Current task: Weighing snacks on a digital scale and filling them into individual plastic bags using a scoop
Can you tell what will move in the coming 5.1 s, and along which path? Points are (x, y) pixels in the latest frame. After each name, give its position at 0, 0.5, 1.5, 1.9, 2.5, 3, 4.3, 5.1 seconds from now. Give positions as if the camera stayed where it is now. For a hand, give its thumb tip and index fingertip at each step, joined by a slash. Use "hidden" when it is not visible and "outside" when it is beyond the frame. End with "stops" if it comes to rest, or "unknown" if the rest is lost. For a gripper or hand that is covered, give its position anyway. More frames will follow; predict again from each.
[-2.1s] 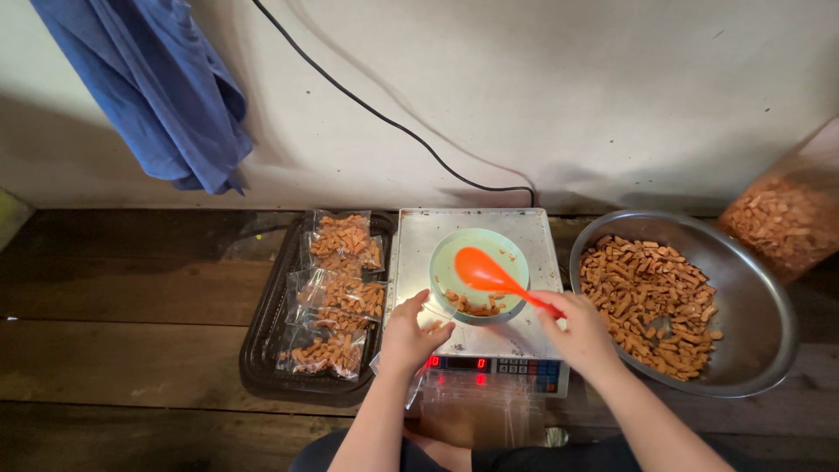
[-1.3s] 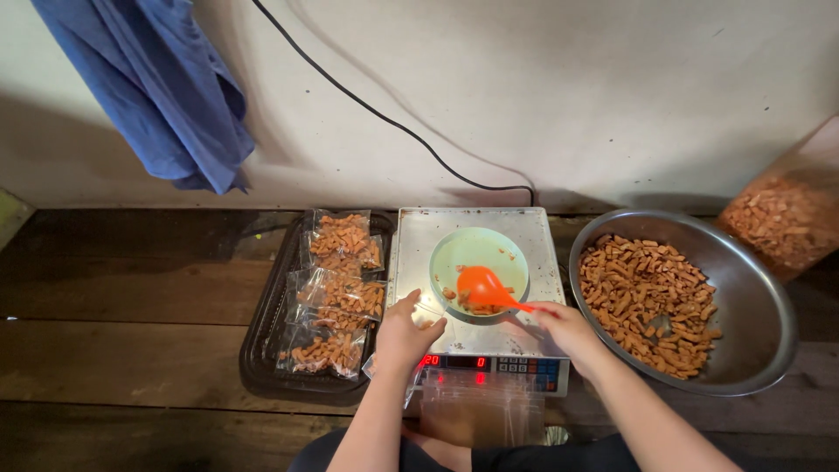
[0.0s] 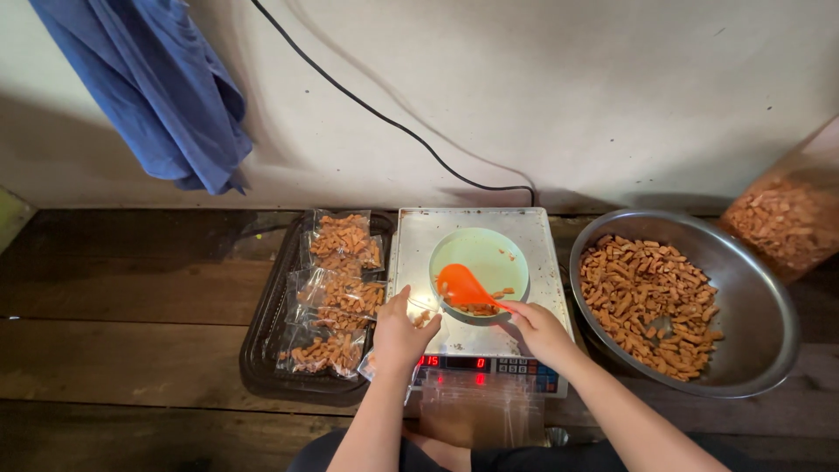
orange plastic scoop: (469, 291) (486, 266) (504, 297) (484, 297) (467, 289) (488, 275) (456, 288) (472, 293)
right hand: (515, 314)/(499, 302) (535, 307)/(524, 292) (547, 310)/(547, 302) (527, 311)/(517, 305) (518, 324)/(507, 309) (526, 313)/(515, 296) (502, 337)/(489, 309) (529, 316)/(509, 303)

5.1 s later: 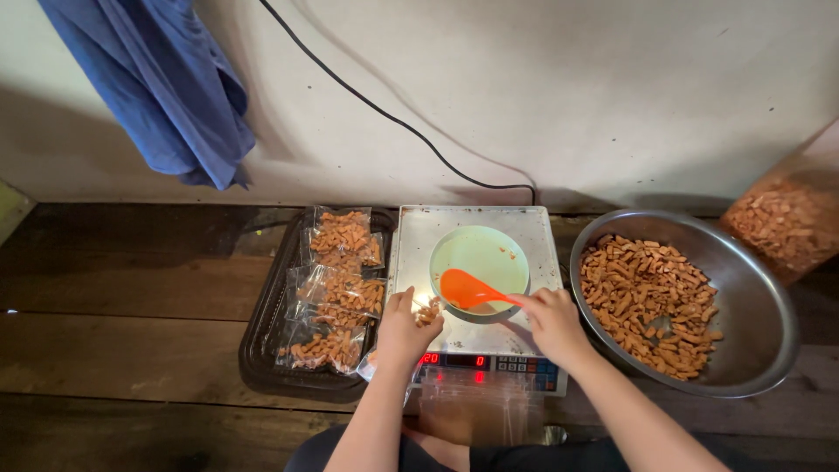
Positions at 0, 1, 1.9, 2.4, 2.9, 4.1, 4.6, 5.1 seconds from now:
orange plastic scoop: (473, 291) (480, 293) (486, 268) (463, 304) (458, 311) (484, 286) (537, 238) (647, 346)
small clear plastic snack bag: (408, 337) (410, 341) (412, 333) (399, 325) (387, 315) (404, 321) (424, 328) (422, 342)
left hand: (440, 323)/(411, 290) (447, 329)/(418, 292) (441, 313)/(410, 282) (420, 307)/(388, 286) (406, 298)/(373, 280) (428, 310)/(394, 280) (448, 314)/(408, 271) (395, 304)/(408, 272)
right hand: (530, 314)/(510, 302) (537, 311)/(516, 302) (541, 307)/(524, 287) (513, 334)/(491, 317) (516, 337)/(485, 317) (535, 314)/(523, 304) (584, 282)/(573, 261) (628, 312)/(644, 298)

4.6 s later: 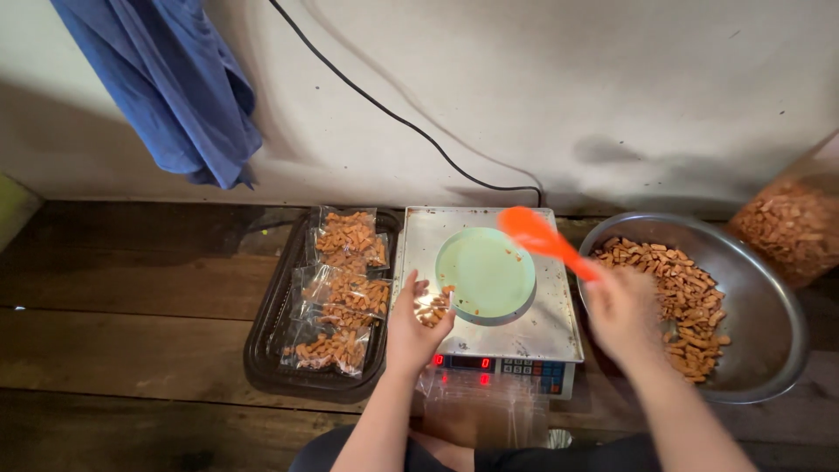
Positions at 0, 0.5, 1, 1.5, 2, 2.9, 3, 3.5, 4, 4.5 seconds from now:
orange plastic scoop: (543, 239) (653, 347) (651, 338) stops
small clear plastic snack bag: (429, 328) (427, 341) (497, 361) (484, 355) (509, 365) (502, 280) (502, 280) (502, 280) (502, 280) (486, 330)
left hand: (453, 314)/(413, 271) (400, 303)/(413, 272) (496, 328)/(510, 329) (463, 305)/(474, 309) (496, 338)/(497, 324) (377, 287)/(371, 279) (378, 287)/(370, 279) (381, 287)/(373, 279) (402, 291)/(383, 280) (493, 329)/(479, 289)
right hand: (590, 283)/(579, 262) (634, 313)/(650, 299) (501, 334)/(516, 344) (529, 324)/(522, 298) (519, 340)/(517, 346) (736, 304)/(739, 294) (730, 316)/(726, 309) (711, 313)/(722, 292) (547, 299)/(550, 301) (501, 330)/(497, 334)

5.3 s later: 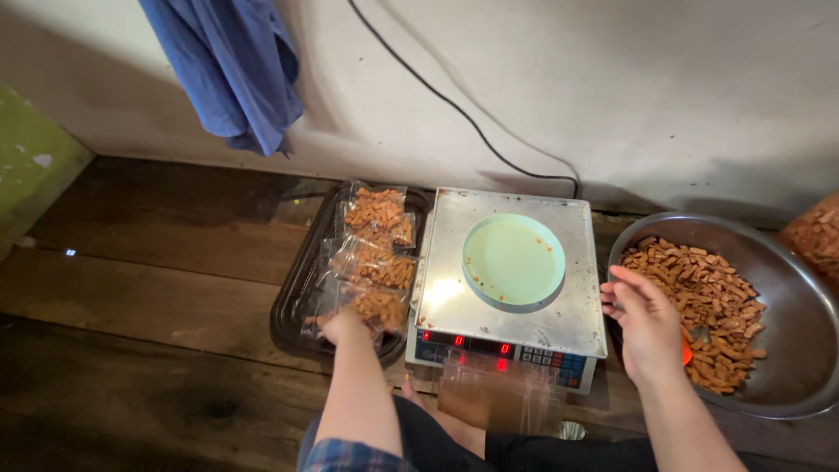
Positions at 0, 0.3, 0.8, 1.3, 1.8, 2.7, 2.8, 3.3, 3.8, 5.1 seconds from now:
orange plastic scoop: (684, 349) (672, 338) (660, 329) (701, 275) (754, 315) (694, 291) (680, 286) (702, 326) (697, 375) (719, 308)
small clear plastic snack bag: (366, 308) (375, 293) stops
left hand: (345, 333)/(339, 322) (346, 291)/(312, 322) (374, 278)/(338, 277) (412, 273)/(381, 261) (403, 273)/(377, 264) stops
right hand: (619, 291)/(612, 271) (661, 280)/(666, 260) (648, 329)/(658, 331) (721, 295)/(714, 298) (784, 323)/(794, 334) (705, 317)/(710, 316) (699, 299)/(691, 311) (745, 335)/(741, 346) (719, 362)/(718, 374) (736, 335)/(756, 335)

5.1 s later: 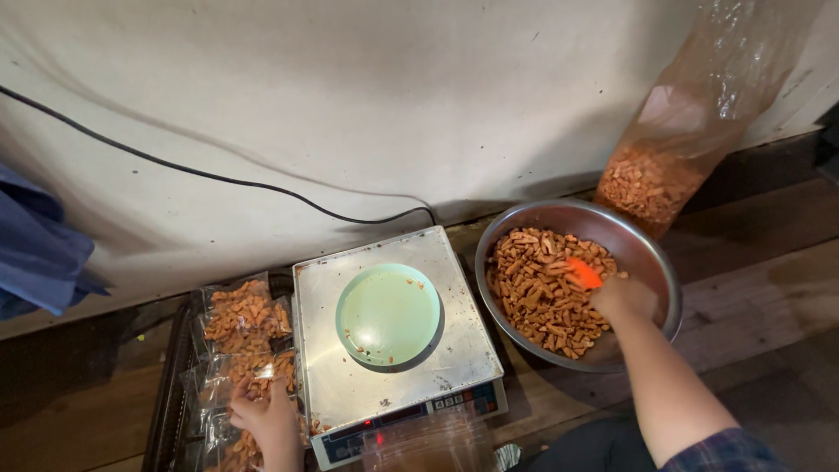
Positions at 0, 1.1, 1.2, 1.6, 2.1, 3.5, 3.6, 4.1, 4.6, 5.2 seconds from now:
orange plastic scoop: (583, 274) (554, 305) (558, 301) (577, 286) (459, 291) (412, 311) (413, 299) (430, 298) (632, 223) (612, 316)
right hand: (600, 297)/(615, 289) (562, 308)/(568, 312) (572, 305)/(569, 317) (612, 300)/(594, 311) (504, 303)/(494, 314) (439, 327)/(448, 343) (443, 319)/(449, 337) (464, 313)/(464, 325) (647, 265)/(650, 267) (617, 338)/(657, 309)

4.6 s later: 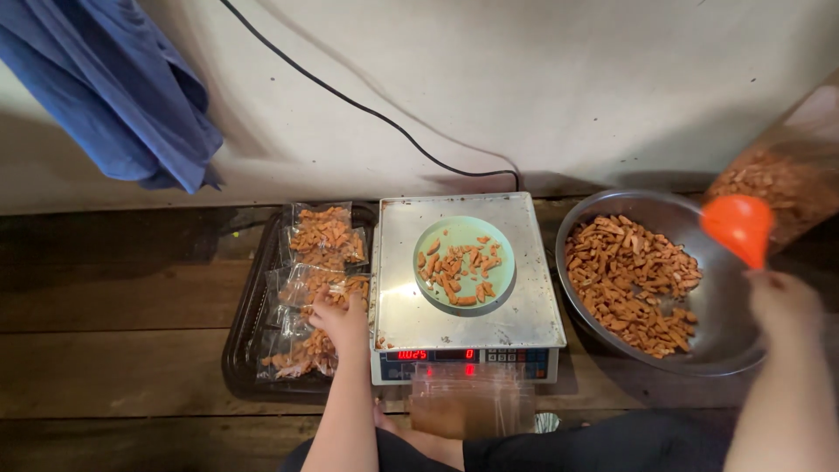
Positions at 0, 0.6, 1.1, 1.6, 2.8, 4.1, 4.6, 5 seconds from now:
orange plastic scoop: (741, 229) (682, 323) (631, 294) (642, 263) (522, 245) (514, 244) (537, 235) (574, 225)
right hand: (747, 276)/(748, 281) (683, 346)/(737, 328) (664, 309)/(668, 313) (671, 285)/(674, 284) (558, 269)/(555, 264) (545, 270)/(541, 264) (570, 262)/(568, 258) (612, 258)/(610, 255)

